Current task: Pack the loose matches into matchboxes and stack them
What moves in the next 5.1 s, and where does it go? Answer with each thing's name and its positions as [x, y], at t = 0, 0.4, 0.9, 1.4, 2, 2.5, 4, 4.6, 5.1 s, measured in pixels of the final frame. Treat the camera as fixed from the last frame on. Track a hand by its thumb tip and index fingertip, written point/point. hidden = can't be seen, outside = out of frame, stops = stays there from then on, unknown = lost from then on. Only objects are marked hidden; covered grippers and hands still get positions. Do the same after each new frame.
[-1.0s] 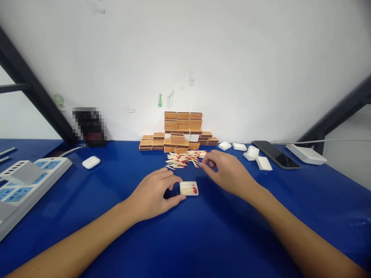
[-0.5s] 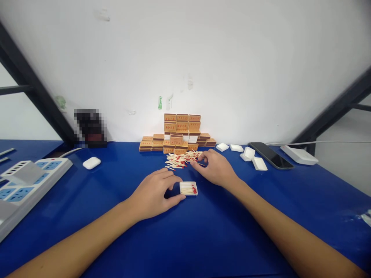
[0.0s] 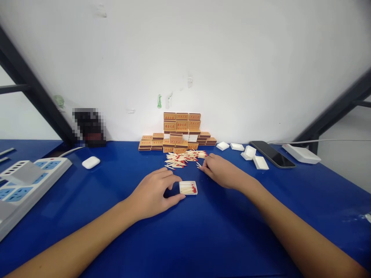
white matchbox tray: [188, 188] [188, 188] [188, 188] [188, 188] [188, 188] [188, 188] [188, 188] [183, 182] [182, 183]
small bunch of red-tipped matches: [201, 166] [206, 169] [204, 169] [204, 170] [184, 186] [187, 185] hidden hidden hidden
red-tipped match: hidden hidden hidden hidden hidden hidden [202, 166] [186, 173] [182, 182]
left hand: [184, 195]/[184, 185] [183, 195]/[182, 185] [183, 195]/[184, 184] [183, 195]/[183, 184] [183, 196]/[182, 188] [183, 196]/[182, 186] [183, 196]/[182, 186] [180, 188]/[178, 180] [182, 189]/[178, 182]
right hand: [201, 166]/[206, 171] [209, 164]/[210, 168] [210, 171]/[208, 169] [208, 172]/[210, 175] [189, 187]/[189, 187] [190, 185]/[192, 187] [208, 165]/[209, 169] [194, 175]/[195, 178] [188, 183]/[188, 185]

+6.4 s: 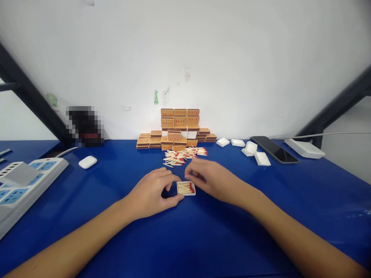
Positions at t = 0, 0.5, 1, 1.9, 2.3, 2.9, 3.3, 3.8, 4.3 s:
small bunch of red-tipped matches: hidden [202, 153] [203, 158] [181, 183] stops
right hand: [190, 175]/[190, 180] [200, 154]/[200, 154] [204, 157]/[205, 159] [180, 181]/[184, 185] [180, 184]/[184, 187] [186, 182]/[188, 185] [185, 181]/[187, 184] [187, 183]/[188, 187] [181, 186]/[184, 189]

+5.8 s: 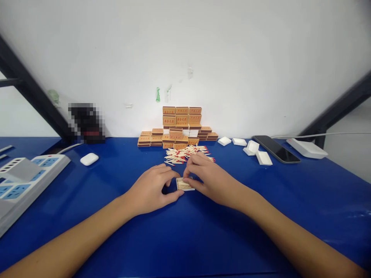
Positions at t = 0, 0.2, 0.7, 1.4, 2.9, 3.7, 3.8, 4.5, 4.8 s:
small bunch of red-tipped matches: hidden hidden hidden [206, 162] [183, 181] [185, 181] [184, 181] hidden hidden
right hand: [185, 178]/[186, 181] [186, 180]/[186, 183] [200, 160]/[198, 164] [204, 162]/[212, 167] [185, 181]/[187, 182] [191, 180]/[190, 182] [190, 180]/[189, 183] [195, 172]/[197, 175] [211, 165]/[216, 165]

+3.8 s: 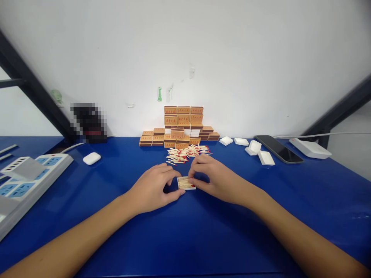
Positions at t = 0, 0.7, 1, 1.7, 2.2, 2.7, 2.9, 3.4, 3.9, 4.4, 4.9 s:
red-tipped match: hidden hidden [208, 165] [194, 171] [184, 181] [185, 182] [185, 182] hidden hidden hidden hidden
right hand: [191, 180]/[190, 183] [196, 172]/[199, 175] [212, 165]/[218, 165] [198, 169]/[199, 174] [190, 178]/[189, 182] [192, 180]/[190, 183] [194, 177]/[192, 179] [186, 183]/[185, 185] [209, 155]/[207, 155] [208, 153]/[204, 151] [208, 154]/[206, 154]

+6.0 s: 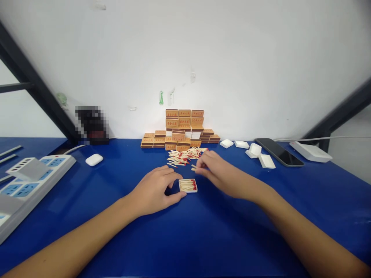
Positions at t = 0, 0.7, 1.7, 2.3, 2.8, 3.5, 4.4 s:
small bunch of red-tipped matches: [195, 168] [186, 184] stops
right hand: [197, 168]/[200, 173] [186, 184]/[188, 186] [196, 184]/[196, 185] stops

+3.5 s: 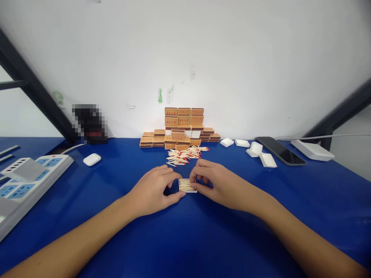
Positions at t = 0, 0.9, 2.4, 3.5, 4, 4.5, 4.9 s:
white matchbox tray: [188, 186] [187, 185] [183, 181] [195, 169] [196, 168] [193, 166] [194, 164]
orange matchbox sleeve: hidden hidden [183, 169] [176, 168] [177, 168] [175, 165] [175, 162]
left hand: [184, 193]/[183, 184] [184, 193]/[183, 184] [183, 183]/[181, 162] [174, 175]/[177, 165] [175, 176]/[179, 168] [172, 163]/[177, 160] [172, 159]/[177, 161]
right hand: [195, 183]/[194, 186] [196, 183]/[195, 186] [189, 162]/[197, 173] [200, 174]/[199, 167] [200, 174]/[200, 166] [198, 172]/[200, 164] [198, 171]/[200, 164]

